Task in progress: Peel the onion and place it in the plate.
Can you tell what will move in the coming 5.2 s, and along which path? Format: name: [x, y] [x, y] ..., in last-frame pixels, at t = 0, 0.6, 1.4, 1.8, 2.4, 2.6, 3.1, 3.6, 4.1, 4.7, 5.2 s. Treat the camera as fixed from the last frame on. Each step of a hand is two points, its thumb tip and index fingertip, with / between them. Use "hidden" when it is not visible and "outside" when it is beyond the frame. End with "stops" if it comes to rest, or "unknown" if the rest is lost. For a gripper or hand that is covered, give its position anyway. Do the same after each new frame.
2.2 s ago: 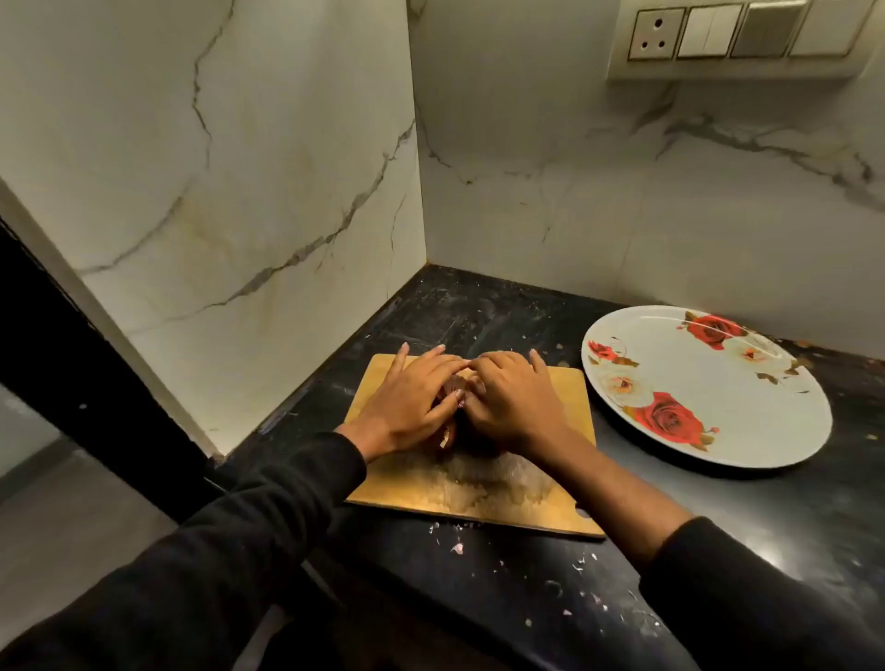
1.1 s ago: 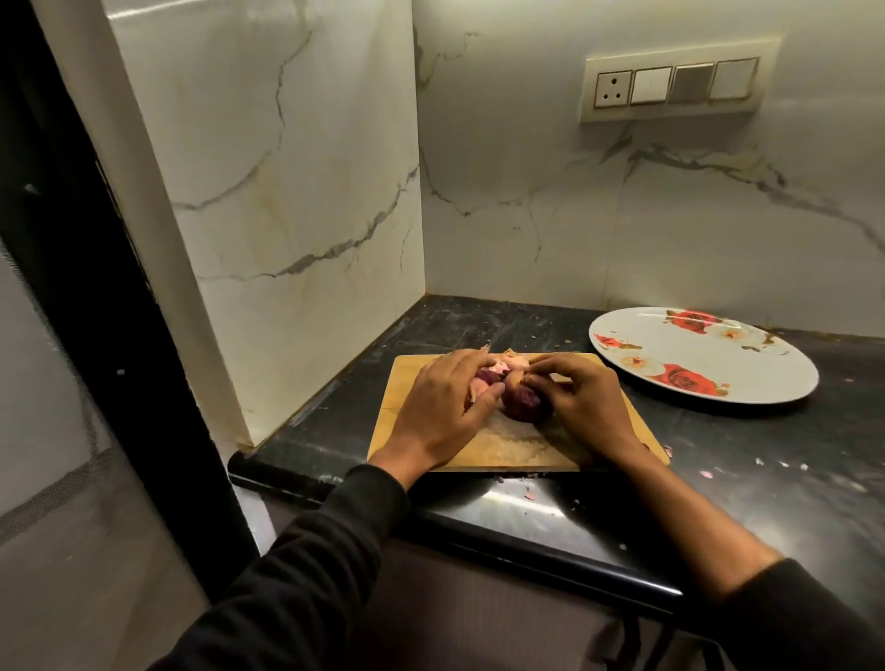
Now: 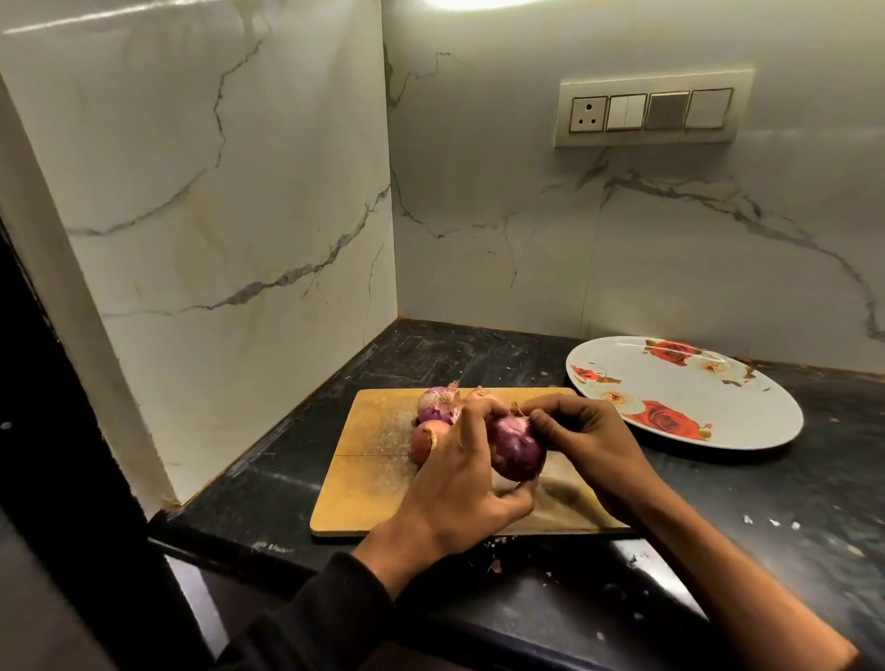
dark red onion: [516, 448] [519, 446] [510, 438] [506, 428] [510, 423] [505, 421] [526, 429] [518, 428] [524, 432] [527, 434] [520, 429]
left hand: [537, 487]/[506, 407] [553, 474]/[524, 418] [539, 477]/[524, 406] [534, 467]/[507, 391] [533, 462]/[501, 391] [530, 455]/[497, 395] [539, 463]/[522, 401] [535, 458]/[520, 395] [536, 460]/[521, 395] [535, 455]/[522, 400] [530, 441]/[523, 402]
right hand: [527, 415]/[517, 414] [532, 407]/[524, 421] [556, 389]/[538, 407] [571, 390]/[554, 394] [534, 447]/[515, 435] [555, 425]/[534, 408] [546, 417]/[547, 410] [540, 418]/[532, 406] [549, 406]/[547, 409] [566, 404]/[559, 410] [557, 441]/[540, 439]

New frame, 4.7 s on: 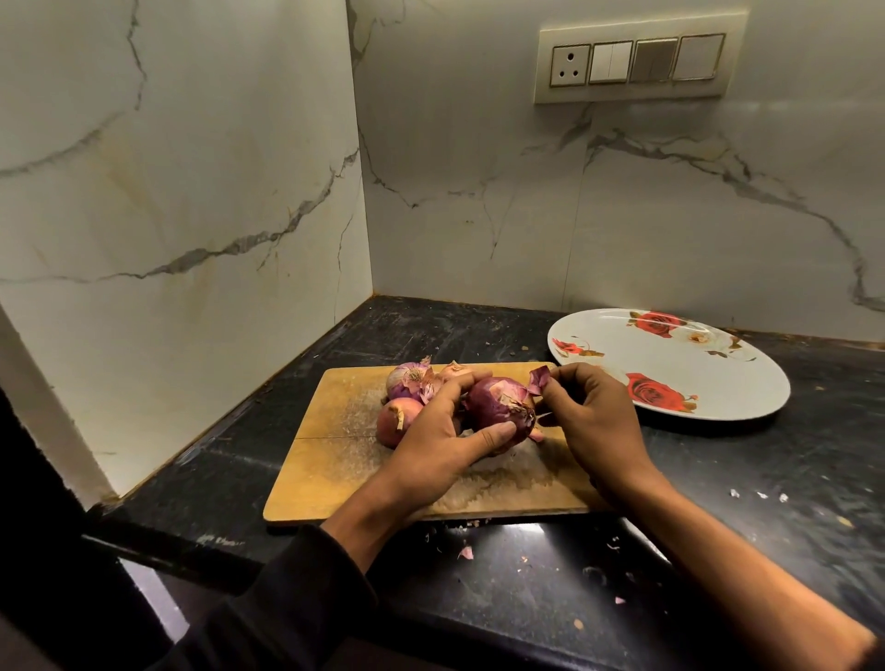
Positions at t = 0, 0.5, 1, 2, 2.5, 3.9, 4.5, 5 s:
left hand: [509, 432]/[496, 374] [503, 417]/[496, 375] [482, 391]/[486, 385] [474, 388]/[488, 377] [477, 388]/[485, 375] [469, 370]/[491, 393] [471, 373]/[492, 387] [451, 376]/[475, 370]
right hand: [544, 377]/[537, 383] [535, 416]/[516, 415] [517, 394]/[500, 373] [521, 400]/[515, 373] [515, 399]/[502, 373] [517, 409]/[518, 404] [522, 407]/[522, 405] [526, 404]/[520, 400]

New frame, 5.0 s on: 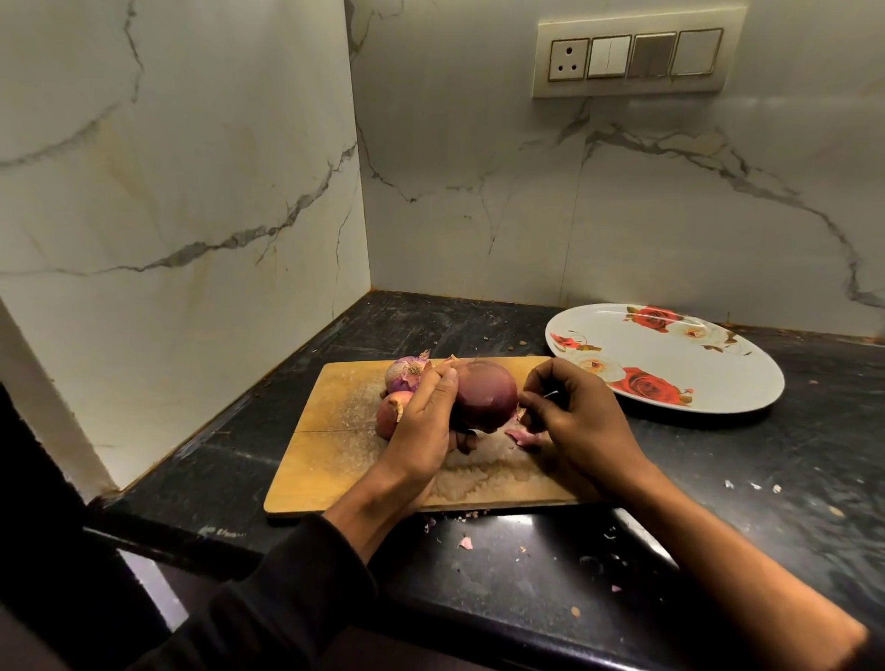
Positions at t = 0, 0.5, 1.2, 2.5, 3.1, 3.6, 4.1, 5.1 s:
dark red onion: [484, 396] [487, 391] [487, 393] [492, 412] stops
left hand: [450, 370]/[474, 363] [469, 378]/[472, 358] [469, 379]/[473, 364] [483, 387]/[494, 373] [475, 387]/[483, 370] [487, 387]/[490, 371] [471, 382]/[487, 370] [490, 392]/[491, 375]
right hand: [525, 397]/[519, 393] [506, 397]/[502, 358] [512, 392]/[501, 358] [520, 393]/[518, 386] [510, 386]/[503, 368] [521, 382]/[520, 386] [517, 383]/[506, 380] [520, 390]/[504, 377]

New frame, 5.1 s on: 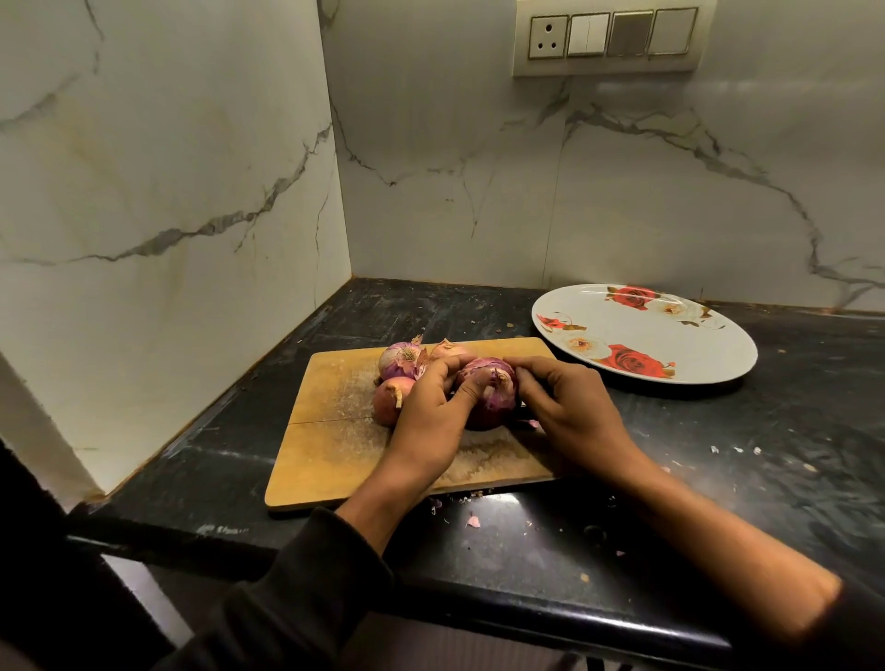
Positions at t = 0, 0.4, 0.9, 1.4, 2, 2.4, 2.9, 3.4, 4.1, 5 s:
dark red onion: [488, 393] [493, 393] [490, 385] [490, 384] [491, 380] [494, 382] [488, 389] [506, 383] stops
left hand: [490, 372]/[487, 357] [489, 371]/[484, 356] [468, 364]/[481, 347] [483, 367]/[492, 350] [491, 370]/[491, 350] [470, 363]/[476, 341] [464, 355]/[470, 356] [481, 374]/[486, 346] [467, 392]/[487, 354] [462, 376]/[474, 352]
right hand: [517, 370]/[500, 358] [523, 373]/[517, 357] [537, 377]/[513, 365] [519, 367]/[509, 341] [524, 377]/[510, 338] [527, 374]/[514, 346] [514, 367]/[498, 348] [491, 413]/[502, 346] [477, 434]/[490, 360] [484, 419]/[502, 348]

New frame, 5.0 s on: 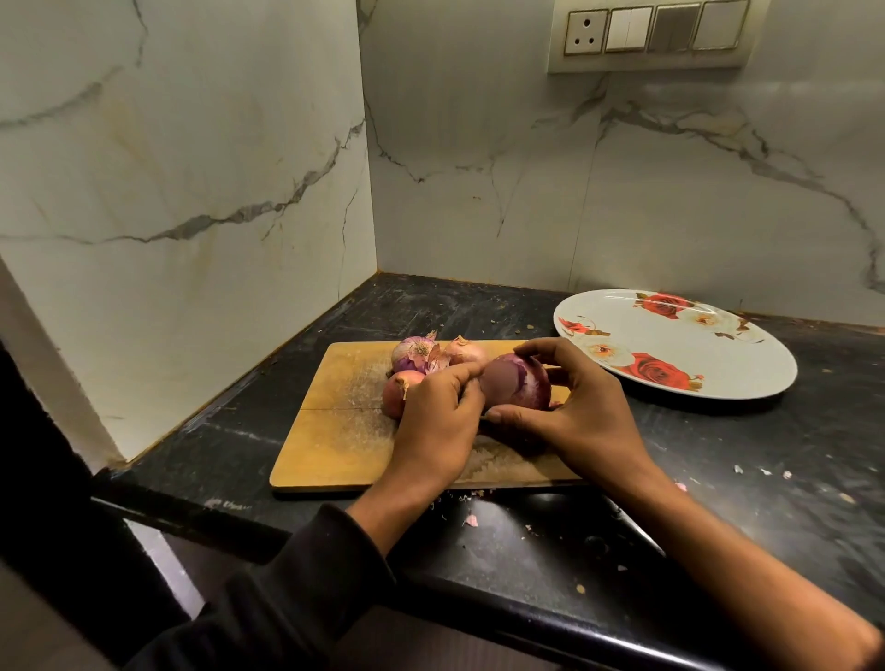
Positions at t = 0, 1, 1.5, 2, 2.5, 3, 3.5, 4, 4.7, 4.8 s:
left hand: [471, 374]/[486, 350] [481, 377]/[496, 384] [478, 370]/[491, 365] [474, 377]/[491, 368] [476, 371]/[488, 361] [473, 371]/[483, 369] [475, 365]/[488, 358] [473, 366]/[484, 362] [469, 371]/[478, 353] [467, 372]/[477, 353]
right hand: [488, 417]/[513, 347] [493, 417]/[514, 351] [497, 408]/[519, 344] [492, 414]/[515, 347] [493, 407]/[517, 343] [493, 410]/[515, 346] [499, 406]/[520, 340] [497, 411]/[516, 345] [503, 408]/[519, 343] [509, 404]/[518, 341]

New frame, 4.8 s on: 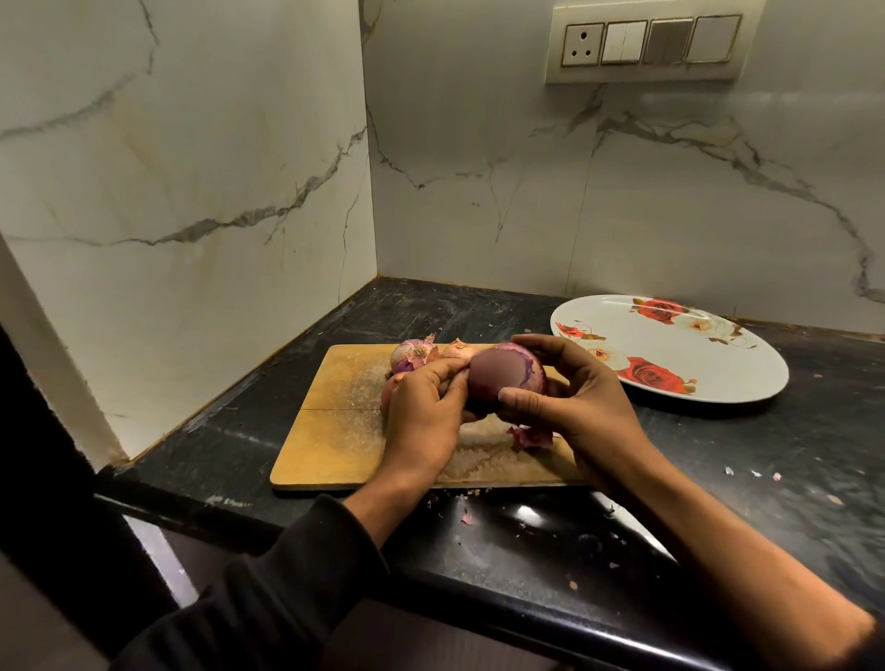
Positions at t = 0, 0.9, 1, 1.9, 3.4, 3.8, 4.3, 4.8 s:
dark red onion: [506, 376] [544, 358] [539, 363] [533, 366] [515, 378] [515, 377] [528, 360] [522, 365]
left hand: [465, 374]/[475, 356] [490, 387]/[493, 368] [494, 388]/[499, 366] [488, 373]/[498, 381] [472, 365]/[480, 355] [472, 375]/[481, 346] [476, 383]/[491, 354] [490, 383]/[489, 345]
right hand: [505, 405]/[515, 343] [536, 351]/[525, 338] [531, 355]/[523, 340] [529, 362]/[531, 333] [520, 404]/[518, 334] [527, 389]/[514, 342] [557, 346]/[540, 330] [556, 342]/[527, 337]

